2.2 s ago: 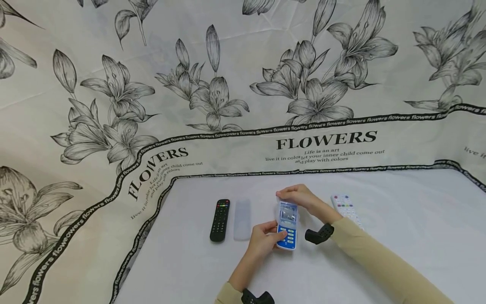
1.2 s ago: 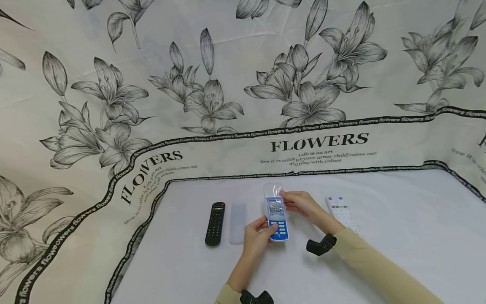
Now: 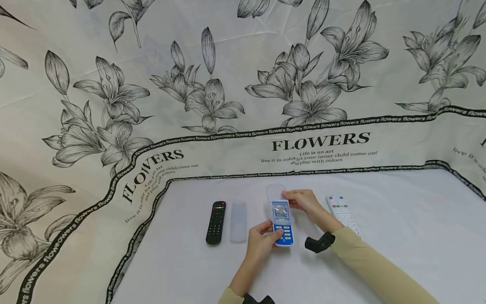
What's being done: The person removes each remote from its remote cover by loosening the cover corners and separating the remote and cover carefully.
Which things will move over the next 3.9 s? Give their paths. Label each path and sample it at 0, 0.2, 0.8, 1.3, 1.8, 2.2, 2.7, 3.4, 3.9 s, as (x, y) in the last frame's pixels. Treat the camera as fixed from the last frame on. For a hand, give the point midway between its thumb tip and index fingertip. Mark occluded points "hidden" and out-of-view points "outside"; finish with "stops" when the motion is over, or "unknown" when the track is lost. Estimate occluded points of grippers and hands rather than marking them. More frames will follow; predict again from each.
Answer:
right hand: (291, 192) (290, 193) (289, 194) (287, 192) (280, 186) (280, 185) (285, 185) (288, 189) (289, 187)

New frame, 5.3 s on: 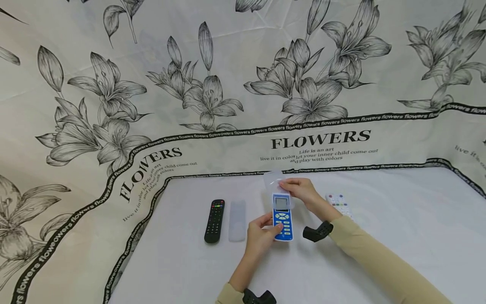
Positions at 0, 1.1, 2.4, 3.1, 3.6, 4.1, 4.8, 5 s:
blue and white remote: (283, 217) (280, 224) (274, 218) (274, 220) (271, 220) (272, 221) stops
wide translucent remote cover: (278, 191) (276, 190) (285, 194) (296, 210) (297, 218) (297, 222) (303, 221) (303, 221)
left hand: (286, 218) (283, 222) (277, 220) (276, 220) (272, 221) (273, 221) (290, 211) (303, 211)
right hand: (287, 182) (285, 182) (294, 185) (303, 199) (305, 208) (307, 213) (314, 201) (326, 198)

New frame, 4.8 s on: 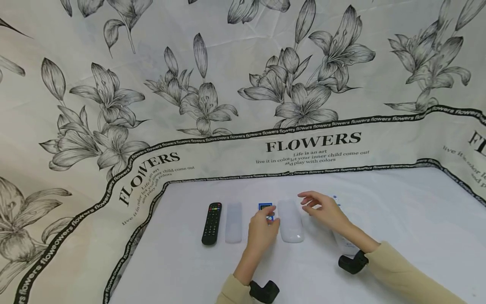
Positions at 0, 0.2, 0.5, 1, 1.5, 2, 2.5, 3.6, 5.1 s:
long white remote: (342, 239) (342, 239) (342, 239) (342, 239) (344, 222) (345, 222) (345, 219) (352, 187) (350, 211)
long translucent remote cover: hidden hidden (341, 224) (341, 224) (341, 224) (341, 224) (341, 221) (344, 191) (346, 216)
left hand: (284, 212) (297, 211) (315, 212) (333, 212) (335, 215) (338, 220) (340, 218) (338, 193) (344, 212)
right hand: (308, 201) (319, 198) (339, 193) (353, 198) (353, 205) (352, 209) (352, 209) (353, 192) (355, 203)

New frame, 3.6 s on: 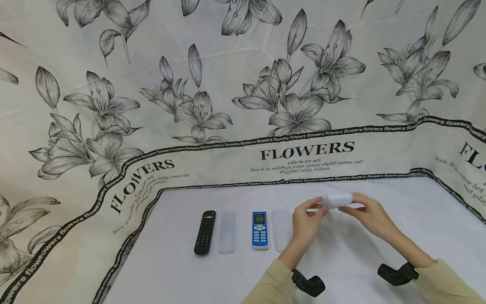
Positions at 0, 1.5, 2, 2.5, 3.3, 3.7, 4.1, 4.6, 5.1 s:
long white remote: (336, 201) (337, 224) (335, 231) (336, 231) (341, 232) (341, 233) (344, 231) stops
long translucent remote cover: (336, 201) (339, 226) (338, 236) (338, 237) (338, 238) (338, 238) (339, 236) stops
left hand: (331, 202) (337, 222) (338, 237) (331, 232) (329, 217) unknown
right hand: (346, 202) (349, 213) (348, 223) (348, 223) (344, 209) (341, 210) (343, 206) (343, 203) (347, 200)

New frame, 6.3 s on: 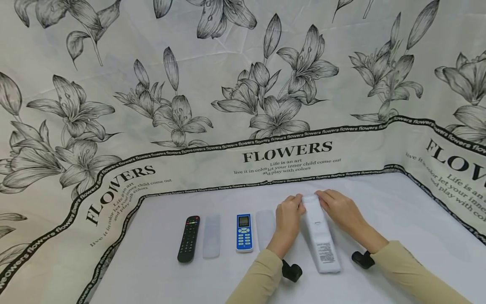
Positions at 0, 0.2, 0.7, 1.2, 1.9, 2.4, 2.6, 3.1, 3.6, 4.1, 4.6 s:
left hand: (308, 200) (308, 200) (308, 197) (309, 194) (313, 196) (316, 198) (316, 199) (318, 202) (319, 204) (318, 203) (318, 208)
right hand: (324, 195) (326, 196) (326, 193) (327, 187) (328, 191) (331, 194) (332, 196) (336, 200) stops

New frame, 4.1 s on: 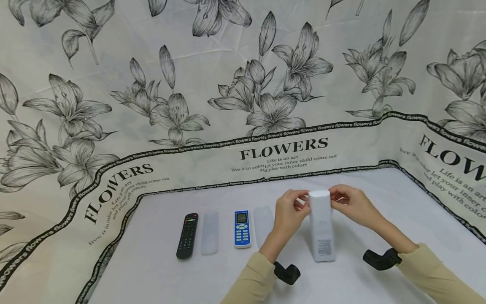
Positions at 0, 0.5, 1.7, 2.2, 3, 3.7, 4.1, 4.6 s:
long white remote: (322, 225) (322, 225) (316, 212) stops
long translucent remote cover: (321, 225) (318, 225) (311, 212) stops
left hand: (314, 198) (314, 203) (313, 205) (313, 206) (313, 211) (313, 210) (315, 212) (314, 214)
right hand: (333, 197) (331, 197) (331, 202) (332, 205) (332, 208) (332, 207) (332, 210) (331, 212)

